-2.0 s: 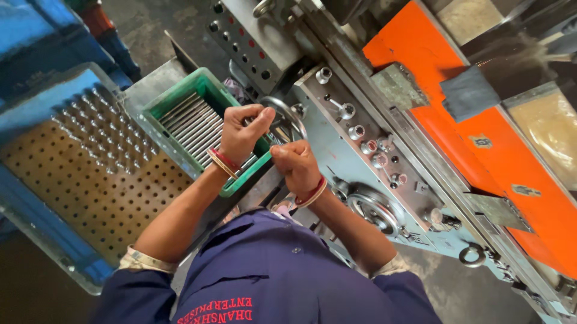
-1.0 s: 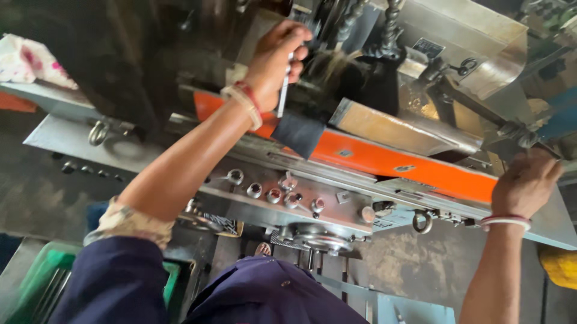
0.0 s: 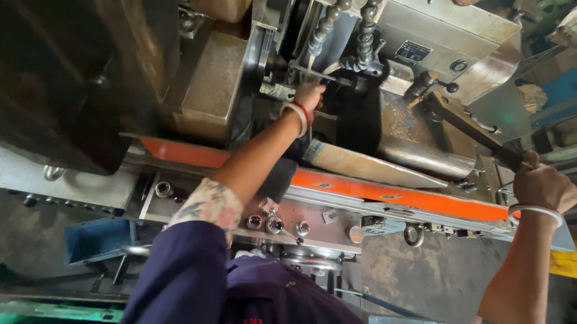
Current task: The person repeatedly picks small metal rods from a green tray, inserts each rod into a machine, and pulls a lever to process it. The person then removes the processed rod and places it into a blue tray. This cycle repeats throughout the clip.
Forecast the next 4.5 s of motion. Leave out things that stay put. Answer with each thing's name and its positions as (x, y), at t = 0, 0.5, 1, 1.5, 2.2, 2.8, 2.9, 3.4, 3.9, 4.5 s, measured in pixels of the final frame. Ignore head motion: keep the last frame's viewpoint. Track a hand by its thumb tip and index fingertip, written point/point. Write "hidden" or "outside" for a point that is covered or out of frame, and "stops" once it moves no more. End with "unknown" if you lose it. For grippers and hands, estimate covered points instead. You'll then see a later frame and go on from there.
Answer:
long dark tailstock lever: (476, 132) (475, 131) (473, 129) (475, 128) (477, 128) (480, 126) (482, 128) (473, 123) (441, 122) hidden
small steel rod: (314, 74) (328, 79) (321, 76) (321, 74) (319, 94) (311, 84) (313, 80) (316, 75) hidden hidden
small steel rod: (311, 124) (325, 107) (322, 109) (322, 106) (326, 104) (311, 77) (315, 75) (320, 71) (303, 80) (268, 98)
small metal driving clamp: hidden hidden (294, 70) (294, 70) (291, 87) (284, 78) (285, 78) (287, 78) (317, 69) (21, 251)
left hand: (328, 82)/(325, 86) (318, 56)/(318, 63) (317, 60)/(319, 70) (305, 56)/(318, 63) (297, 79)/(310, 75) (297, 61)/(297, 62) (298, 60)/(299, 61) (297, 58)/(298, 56) (334, 82)/(336, 62) (31, 233)/(45, 238)
right hand: (531, 156)/(532, 178) (536, 161)/(536, 184) (538, 162)/(538, 186) (537, 158)/(537, 182) (541, 160)/(538, 177) (547, 154)/(542, 173) (546, 154)/(543, 173) (528, 158)/(541, 173) (330, 234)/(342, 214) (163, 238)/(166, 223)

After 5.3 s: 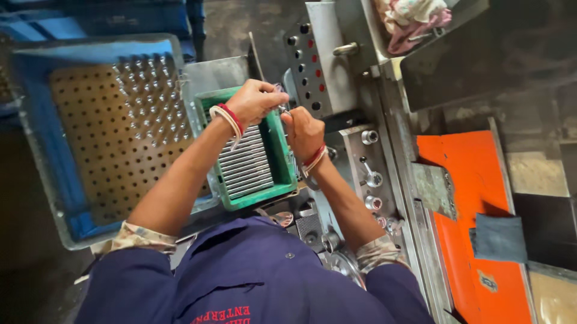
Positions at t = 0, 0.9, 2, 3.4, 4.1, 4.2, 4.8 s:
small steel rod: (283, 105) (212, 105) (224, 110) (224, 110) (224, 110) (224, 110) hidden
small steel rod: hidden (166, 166) (178, 137) (277, 147) (288, 196) (290, 200) (264, 136)
small metal driving clamp: (275, 90) hidden (151, 135) (273, 148) (276, 176) (278, 181) hidden
thin metal hex key: hidden hidden (254, 97) (303, 196) (318, 215) (319, 218) (330, 231)
left hand: (285, 95)/(275, 107) (164, 156)/(154, 161) (164, 131)/(159, 134) (292, 152)/(286, 146) (295, 182)/(286, 194) (299, 185)/(289, 196) (258, 126)/(259, 131)
right hand: (287, 113)/(292, 119) (225, 103)/(223, 101) (245, 103)/(240, 101) (288, 207)/(288, 209) (288, 213)/(297, 211) (285, 217)/(296, 225) (327, 233)/(333, 250)

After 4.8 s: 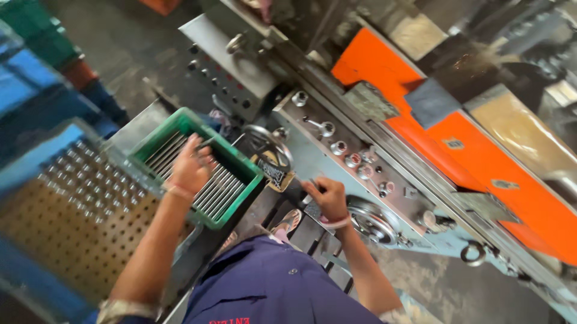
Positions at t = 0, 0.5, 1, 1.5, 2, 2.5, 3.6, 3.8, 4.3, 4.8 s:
small steel rod: (206, 144) (271, 108) (492, 37) (457, 92) hidden hidden (477, 87) stops
left hand: (195, 139)/(199, 143) (269, 74)/(272, 77) (503, 0)/(503, 7) (481, 70)/(477, 73) (469, 94)/(464, 97) (465, 98)/(459, 101) (487, 51)/(484, 57) (485, 48)/(483, 56) (481, 50)/(480, 58) (474, 46)/(479, 56)
right hand: (304, 184)/(319, 195) (449, 256)/(450, 254) outside outside outside outside outside outside outside outside

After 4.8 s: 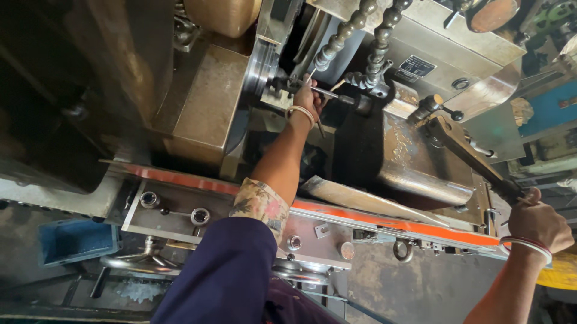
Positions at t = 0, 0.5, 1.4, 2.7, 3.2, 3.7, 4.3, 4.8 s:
small steel rod: (323, 92) (321, 91) (308, 104) (311, 108) (202, 186) (23, 313) outside outside
small steel rod: (320, 126) (319, 125) (316, 128) (314, 90) (314, 90) hidden hidden hidden
small metal driving clamp: (290, 85) (293, 80) (282, 102) (277, 99) (200, 129) outside outside outside
left hand: (305, 70)/(316, 80) (301, 73)/(300, 79) (300, 97)/(305, 98) (295, 82)/(297, 82) (219, 144)/(187, 114) outside/(7, 306) outside outside
right hand: (536, 191)/(533, 218) (526, 197)/(527, 219) (542, 183)/(534, 208) (521, 228)/(547, 223) (158, 238)/(155, 220) (54, 288)/(64, 290) outside outside

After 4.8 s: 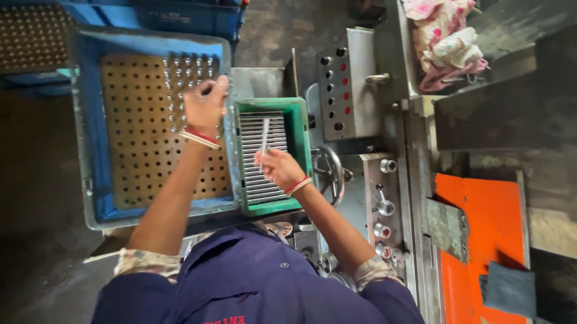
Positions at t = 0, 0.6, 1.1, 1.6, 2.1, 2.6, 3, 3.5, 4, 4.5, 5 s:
small steel rod: (264, 142) (265, 114) (260, 120) (260, 120) (260, 120) (260, 120) (260, 120) (260, 120) hidden hidden hidden
small steel rod: hidden hidden (203, 135) (269, 158) (293, 190) (319, 213) (314, 219) (320, 229) (280, 161) (350, 181) outside
small metal driving clamp: (206, 90) hidden hidden (244, 140) (282, 158) (307, 190) (303, 197) (311, 207) (280, 156) hidden hidden
thin metal hex key: hidden (290, 108) (288, 128) (294, 166) (299, 206) (330, 223) (328, 228) (327, 234) hidden hidden hidden
left hand: (223, 81)/(225, 99) (200, 148)/(188, 152) (206, 133)/(193, 137) (243, 127)/(243, 145) (293, 152)/(294, 158) (323, 195)/(313, 202) (321, 203)/(308, 214) (333, 214)/(318, 223) (282, 145)/(281, 149) (398, 151)/(395, 153) outside
right hand: (261, 154)/(257, 154) (286, 109)/(280, 109) (275, 134)/(275, 131) (294, 174)/(296, 182) (288, 217)/(299, 211) (320, 234)/(324, 229) (321, 240)/(326, 234) (318, 239)/(318, 262) (346, 262)/(340, 276) outside outside

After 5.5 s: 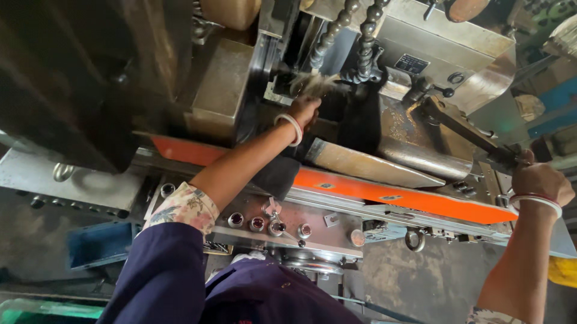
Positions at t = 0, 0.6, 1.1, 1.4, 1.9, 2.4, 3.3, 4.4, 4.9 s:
small steel rod: (298, 140) hidden hidden hidden (318, 133) (326, 114) (323, 112) (317, 93) (319, 80)
small metal driving clamp: hidden hidden hidden hidden hidden hidden (296, 77) (286, 81) (287, 85)
left hand: (323, 97)/(320, 104) (325, 119)/(323, 122) (328, 126)/(326, 128) (325, 126)/(324, 127) (327, 82)/(326, 88) (318, 64)/(322, 73) (304, 62)/(319, 71) (297, 67)/(301, 71) (298, 69)/(296, 69)
right hand: (529, 151)/(535, 178) (531, 156)/(532, 182) (533, 157)/(534, 181) (533, 157)/(535, 181) (532, 155)/(536, 181) (533, 155)/(537, 184) (535, 162)/(537, 186) (541, 150)/(541, 172) (537, 154)/(538, 180)

